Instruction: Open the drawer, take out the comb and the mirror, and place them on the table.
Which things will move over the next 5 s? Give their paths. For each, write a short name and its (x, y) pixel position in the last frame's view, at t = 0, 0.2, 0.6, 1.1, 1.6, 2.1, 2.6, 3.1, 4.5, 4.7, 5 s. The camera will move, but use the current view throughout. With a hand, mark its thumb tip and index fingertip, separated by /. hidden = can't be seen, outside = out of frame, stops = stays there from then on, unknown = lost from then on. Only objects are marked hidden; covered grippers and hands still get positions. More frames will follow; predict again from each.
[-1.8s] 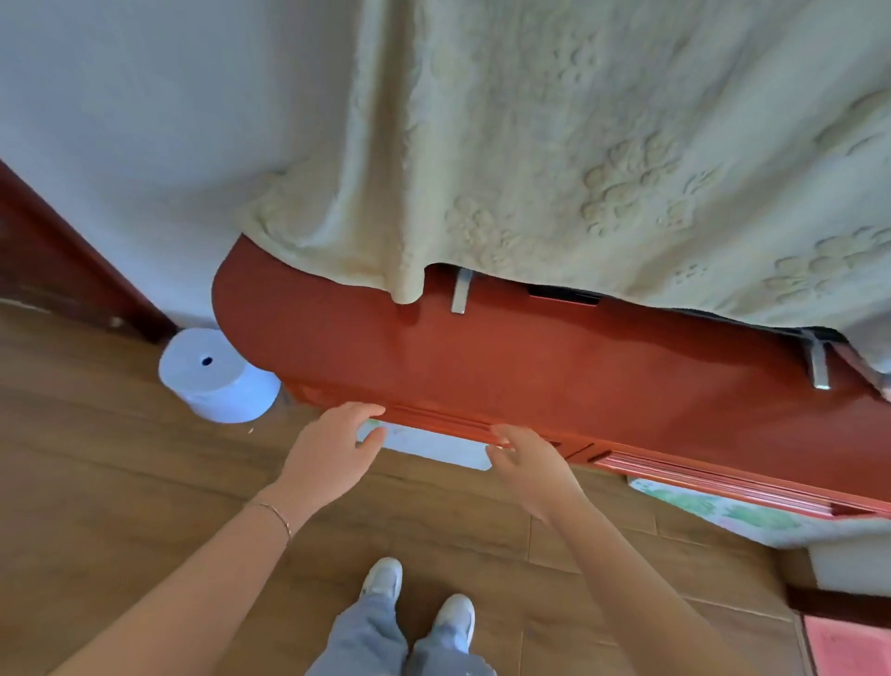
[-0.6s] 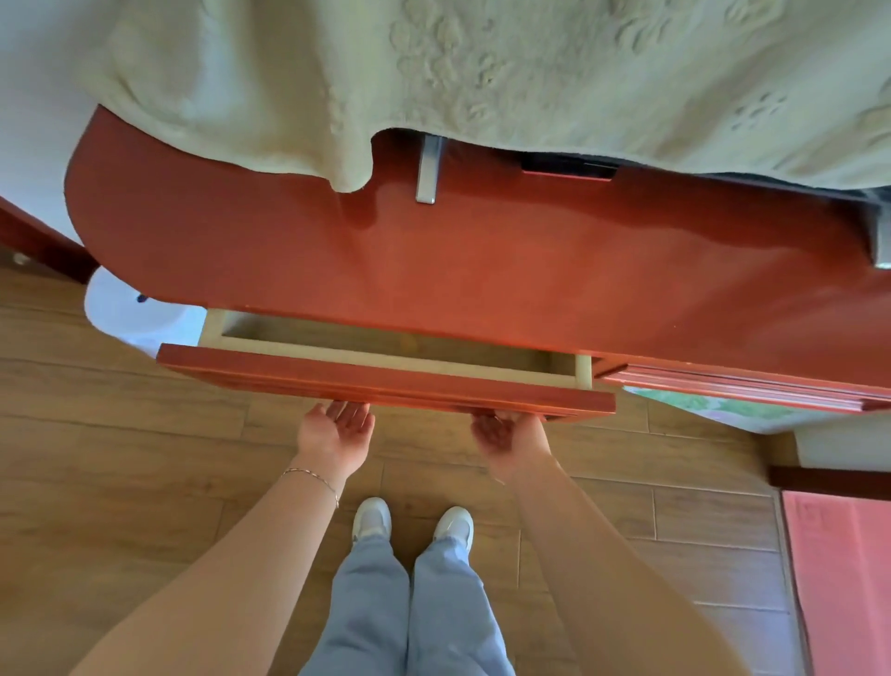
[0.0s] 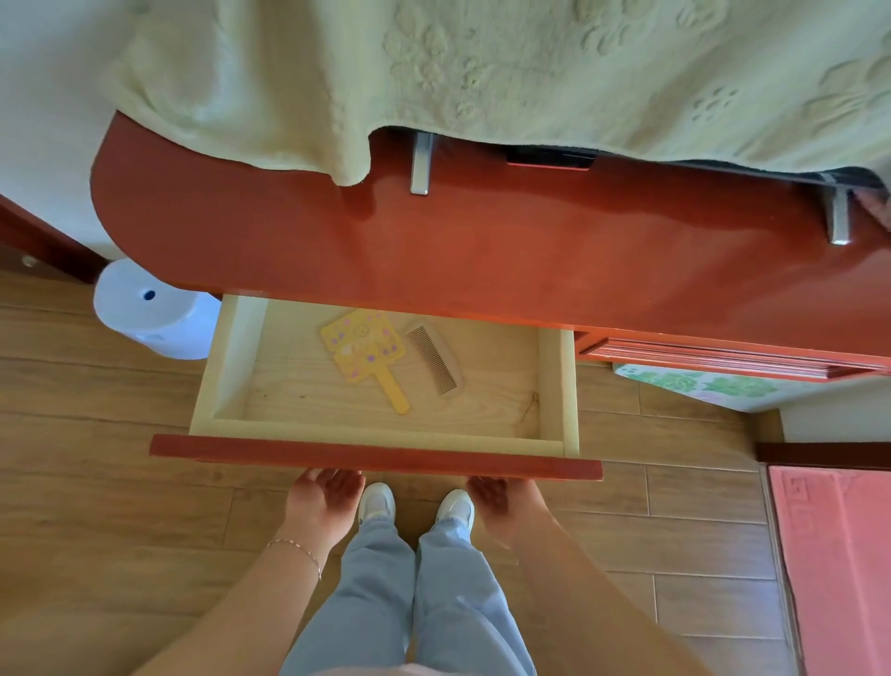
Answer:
yellow hand mirror: (366, 351) (366, 351) (366, 351) (366, 351) (368, 348) (371, 349) (375, 347) (417, 361) (467, 223) stops
cream comb: (436, 358) (436, 358) (436, 358) (436, 358) (434, 358) (439, 369) (445, 368) (519, 382) (531, 239) stops
left hand: (319, 472)/(338, 470) (334, 477)/(345, 467) (443, 457)/(434, 483) (402, 387)/(369, 403) (375, 396)/(360, 401) (377, 385)/(359, 402) (380, 386)/(364, 391) (385, 411)/(368, 401) (476, 264)/(449, 274) (466, 271)/(444, 278) (434, 394)/(430, 324)
right hand: (478, 474)/(474, 461) (477, 490)/(469, 476) (445, 471)/(437, 471) (446, 372)/(469, 362) (445, 384)/(466, 372) (454, 389)/(459, 383) (455, 383)/(455, 381) (546, 387)/(539, 390) (546, 259)/(556, 233) (516, 289)/(525, 253) (439, 407)/(454, 338)

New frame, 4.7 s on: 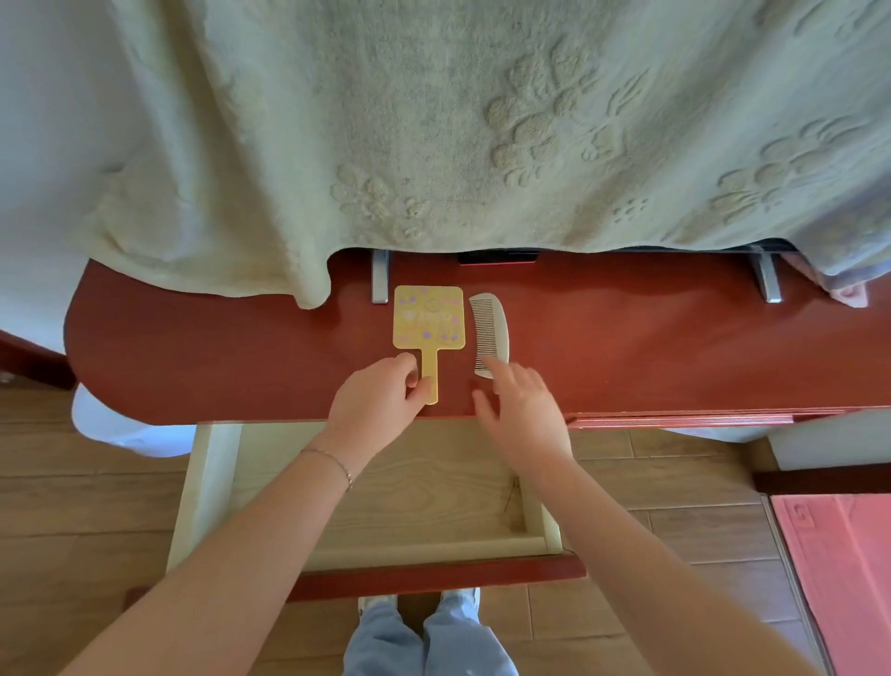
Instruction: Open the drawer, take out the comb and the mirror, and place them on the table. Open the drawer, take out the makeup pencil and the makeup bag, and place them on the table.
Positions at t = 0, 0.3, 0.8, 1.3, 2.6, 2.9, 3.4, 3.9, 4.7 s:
red-fronted wooden drawer: (376, 518) (376, 518) (370, 508) (375, 463) (403, 427) stops
left hand: (429, 377)/(409, 386) (409, 507)/(401, 431) (377, 607)/(378, 479) (373, 511)/(373, 413) (580, 496)/(592, 460) (682, 550)/(677, 515) (726, 524)/(712, 482) (745, 426)/(721, 394) (716, 447)/(687, 427)
right hand: (478, 389)/(484, 353) (416, 518)/(426, 440) (412, 591)/(401, 481) (422, 505)/(411, 424) (647, 556)/(681, 508) (757, 638)/(799, 603) (844, 601)/(875, 549) (834, 482)/(830, 435) (822, 435)/(786, 421)

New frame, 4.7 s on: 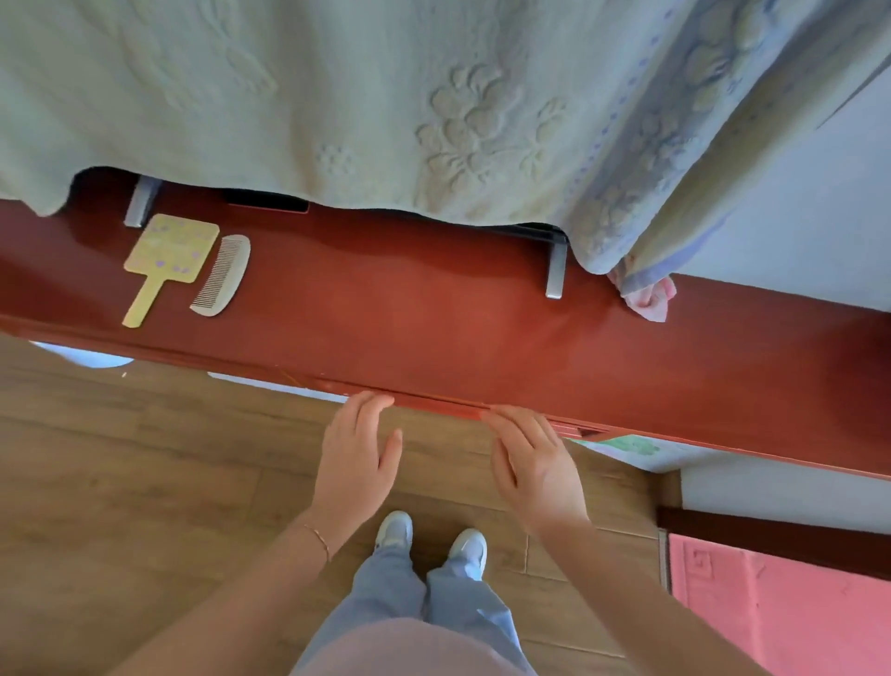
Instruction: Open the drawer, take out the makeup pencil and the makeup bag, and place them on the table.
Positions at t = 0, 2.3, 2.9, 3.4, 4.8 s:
thin pale pink makeup pencil: hidden hidden (399, 421) (386, 432) (379, 476)
left hand: (396, 428)/(393, 406) (397, 566)/(401, 576) (411, 456)/(418, 402) (396, 466)/(414, 425) (389, 494)/(377, 493)
right hand: (501, 437)/(484, 418) (498, 608)/(487, 607) (497, 458)/(520, 456) (495, 461)/(528, 466) (506, 467)/(514, 456)

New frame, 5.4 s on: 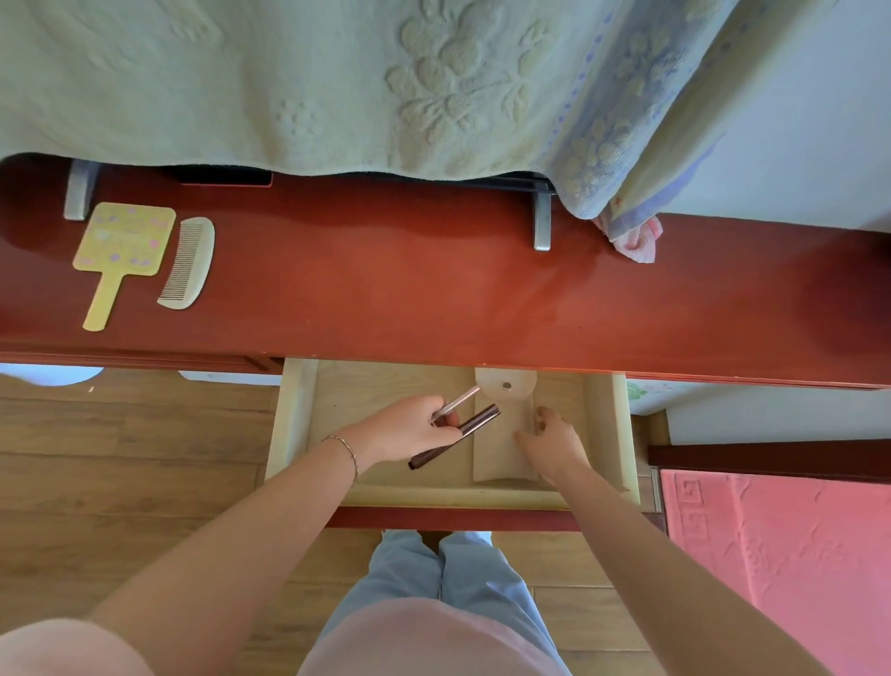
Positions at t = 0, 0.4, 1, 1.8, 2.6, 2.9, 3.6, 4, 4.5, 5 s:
dark brown makeup pencil: (455, 436) (482, 376) (347, 274) stops
thin pale pink makeup pencil: (439, 414) (451, 384) (288, 260) hidden (290, 272) stops
cream makeup pouch: (504, 425) (499, 439) (499, 439) (499, 439) (504, 429) (511, 435) (491, 328) (435, 264) stops
left hand: (462, 428)/(454, 431) (485, 368)/(485, 368) (291, 232)/(297, 227) (317, 254)/(294, 215) (478, 417)/(479, 412) (484, 426)/(475, 417) (457, 340)/(452, 335) (402, 267)/(425, 262) (473, 415)/(482, 364) (457, 534)/(477, 426)
right hand: (520, 431)/(532, 410) (463, 398)/(465, 398) (348, 298)/(365, 303) (386, 299)/(389, 281) (531, 422)/(526, 419) (539, 426)/(550, 422) (517, 301)/(513, 306) (471, 267)/(471, 266) (472, 408)/(488, 347) (481, 536)/(494, 421)

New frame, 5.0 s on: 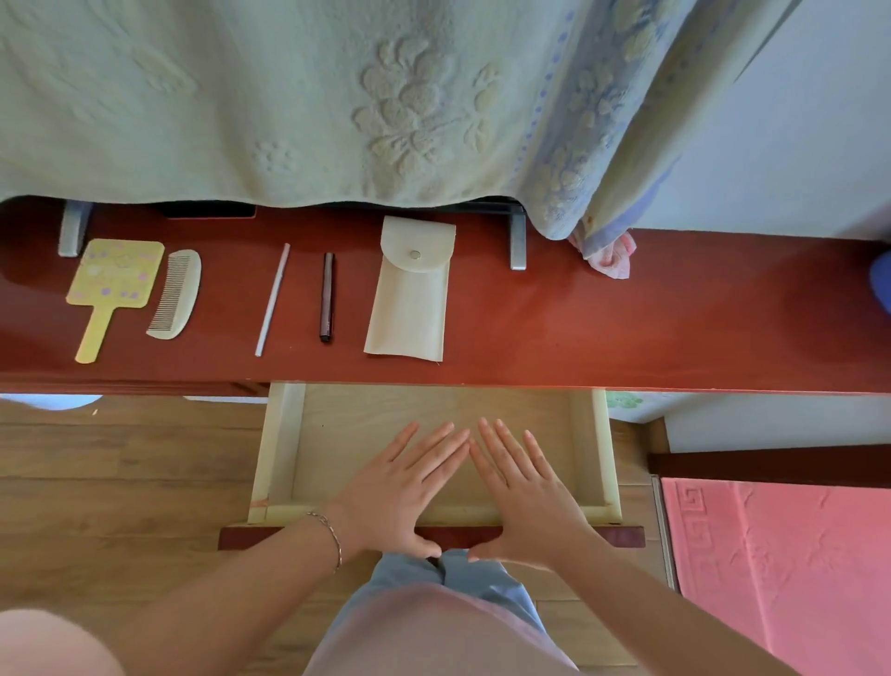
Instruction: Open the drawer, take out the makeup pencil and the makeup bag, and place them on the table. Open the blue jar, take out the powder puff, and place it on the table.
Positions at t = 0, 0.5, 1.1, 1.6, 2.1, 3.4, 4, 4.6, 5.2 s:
red-fronted wooden drawer: (436, 477) (437, 416) (443, 395) (463, 403) stops
left hand: (439, 553)/(458, 444) (436, 439)/(455, 368) (420, 378)/(444, 337) (491, 392)/(515, 331) (667, 433)/(714, 376) outside outside outside outside
right hand: (462, 555)/(476, 439) (474, 445)/(489, 358) (482, 396)/(501, 332) (587, 448)/(631, 387) (775, 568)/(857, 527) outside outside outside outside

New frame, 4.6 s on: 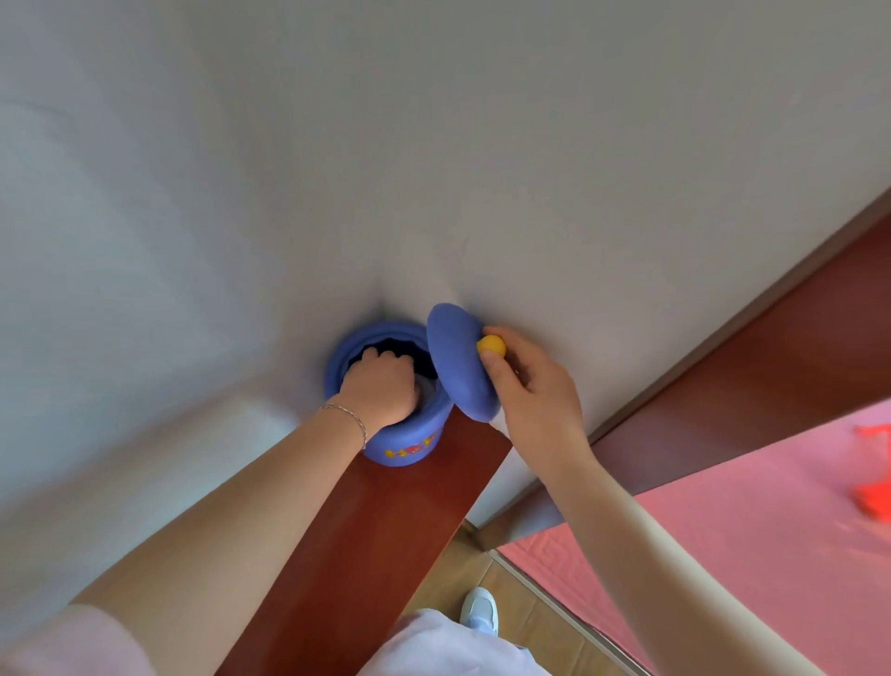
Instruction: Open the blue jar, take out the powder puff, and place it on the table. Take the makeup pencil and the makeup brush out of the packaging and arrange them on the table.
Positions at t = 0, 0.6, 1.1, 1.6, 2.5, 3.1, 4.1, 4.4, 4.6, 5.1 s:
blue jar lid with yellow knob: (464, 361) (455, 362) (408, 354) (382, 381) (383, 380) (383, 380) hidden hidden hidden hidden
round white powder puff: (422, 394) (413, 388) (345, 382) (271, 525) (267, 577) (269, 573) (269, 573) (269, 573) (269, 573) hidden
left hand: (413, 378)/(406, 374) (410, 353)/(412, 372) (320, 355)/(329, 334) (234, 501)/(245, 477) (225, 560)/(237, 543) (185, 646)/(183, 601) outside unknown
right hand: (488, 345)/(473, 335) (478, 347)/(464, 333) (431, 334)/(414, 333) (392, 367)/(394, 351) (388, 384)/(397, 329) (275, 634)/(259, 575) outside outside unknown

